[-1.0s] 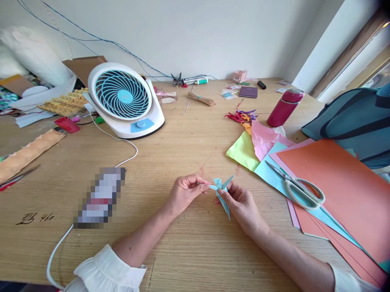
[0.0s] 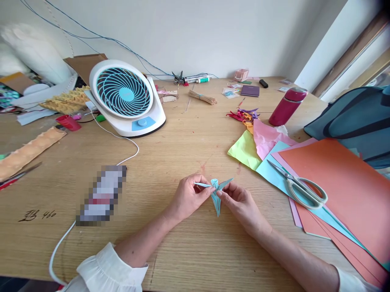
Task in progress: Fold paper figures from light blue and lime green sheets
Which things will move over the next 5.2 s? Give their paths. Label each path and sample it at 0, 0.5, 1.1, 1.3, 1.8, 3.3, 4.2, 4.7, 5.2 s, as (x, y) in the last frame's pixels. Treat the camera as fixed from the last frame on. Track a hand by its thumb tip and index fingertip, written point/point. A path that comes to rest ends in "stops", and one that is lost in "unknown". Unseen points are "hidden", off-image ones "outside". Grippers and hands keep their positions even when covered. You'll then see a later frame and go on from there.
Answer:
right hand: (217, 191)/(220, 195) (214, 198)/(218, 197) (216, 193)/(220, 199) (215, 195)/(219, 199) (216, 191)/(220, 199) (209, 204)/(217, 208) (213, 198)/(216, 199) (214, 199)/(219, 201) (215, 197)/(223, 203)

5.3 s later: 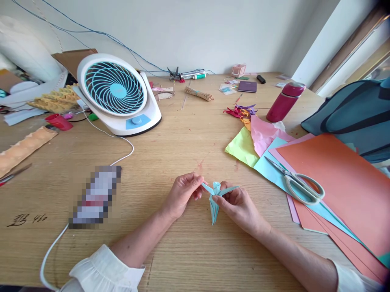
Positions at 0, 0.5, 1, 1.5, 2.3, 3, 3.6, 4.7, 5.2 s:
light blue origami figure: (215, 196) (218, 203) (214, 201) (213, 194) (211, 208) (211, 209) (211, 209) (211, 208) (214, 199)
left hand: (203, 175)/(205, 187) (219, 198)/(225, 191) (215, 197)/(215, 197) (217, 190)/(210, 190) (206, 210)/(210, 206) (209, 217)/(212, 213) (205, 223)/(215, 219) (209, 217)/(212, 213) (208, 201)/(210, 202)
right hand: (212, 197)/(219, 202) (218, 201)/(217, 209) (218, 200)/(213, 216) (219, 192)/(220, 188) (219, 202)/(215, 198) (216, 204)/(216, 210) (217, 211)/(213, 214) (220, 216)/(215, 219) (217, 202)/(216, 204)

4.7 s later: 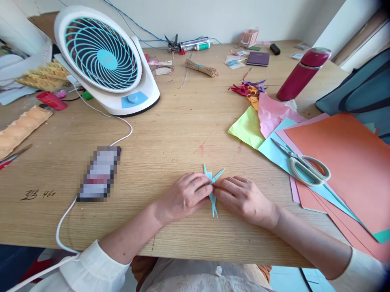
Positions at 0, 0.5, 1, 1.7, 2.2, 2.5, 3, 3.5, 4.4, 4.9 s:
light blue origami figure: (211, 187) (214, 179) (212, 184) (210, 188) (210, 191) (210, 192) (211, 191) (211, 191) (211, 187) (208, 182)
left hand: (209, 196)/(212, 192) (208, 180)/(210, 182) (215, 172)/(214, 178) (211, 175)/(209, 181) (212, 177)/(209, 182) (212, 180)/(208, 183) (212, 179)/(208, 183) (212, 181)/(210, 184) (212, 179)/(211, 183) (204, 187)/(211, 188)
right hand: (220, 195)/(215, 197) (218, 181)/(217, 183) (215, 177)/(219, 180) (215, 179)/(215, 185) (215, 180)/(214, 184) (216, 182)/(215, 186) (216, 182)/(215, 185) (216, 182)/(215, 186) (214, 180)/(215, 184) (220, 189)/(211, 190)

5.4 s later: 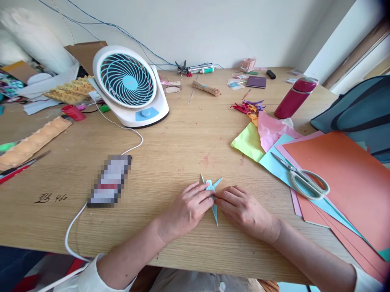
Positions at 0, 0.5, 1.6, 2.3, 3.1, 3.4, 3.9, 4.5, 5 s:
left hand: (207, 203)/(215, 201) (203, 184)/(205, 185) (199, 182)/(204, 182) (201, 190)/(204, 194) (200, 192)/(204, 194) (201, 212)/(207, 198) (203, 219)/(209, 202) (205, 224)/(212, 204) (200, 224)/(208, 216)
right hand: (220, 206)/(215, 206) (218, 207)/(208, 200) (218, 204)/(207, 198) (218, 206)/(204, 196) (212, 208)/(204, 202) (213, 207)/(209, 206) (218, 211)/(213, 208) (221, 214)/(216, 212) (222, 218)/(219, 217)

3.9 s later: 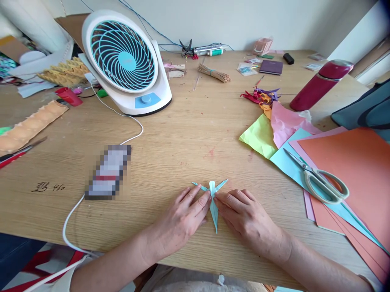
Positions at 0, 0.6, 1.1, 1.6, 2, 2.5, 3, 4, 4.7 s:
left hand: (207, 217)/(213, 199) (208, 223)/(216, 202) (203, 222)/(212, 215) (203, 222)/(213, 216) (199, 221)/(216, 221) (196, 225)/(217, 232) (192, 225)/(214, 233) (211, 243)/(222, 209) (213, 254)/(223, 210)
right hand: (223, 210)/(217, 206) (226, 214)/(220, 211) (227, 218)/(223, 216) (234, 230)/(221, 223) (238, 233)/(224, 229) (237, 235)/(217, 226) (234, 244)/(215, 231) (226, 253)/(216, 238) (223, 190)/(224, 187)

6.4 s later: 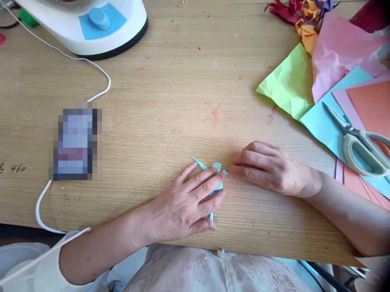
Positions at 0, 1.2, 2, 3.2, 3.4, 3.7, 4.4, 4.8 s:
left hand: (218, 229)/(223, 197) (218, 229)/(222, 197) (216, 223)/(222, 197) (217, 223)/(223, 197) (217, 224)/(223, 197) (217, 228)/(222, 196) (206, 243)/(226, 196) (204, 249)/(227, 203)
right hand: (243, 173)/(230, 173) (240, 179)/(227, 176) (226, 165)/(227, 168) (238, 169)/(226, 169) (243, 184)/(224, 175) (240, 181)/(228, 175) (236, 189)/(229, 180) (236, 192)/(226, 179)

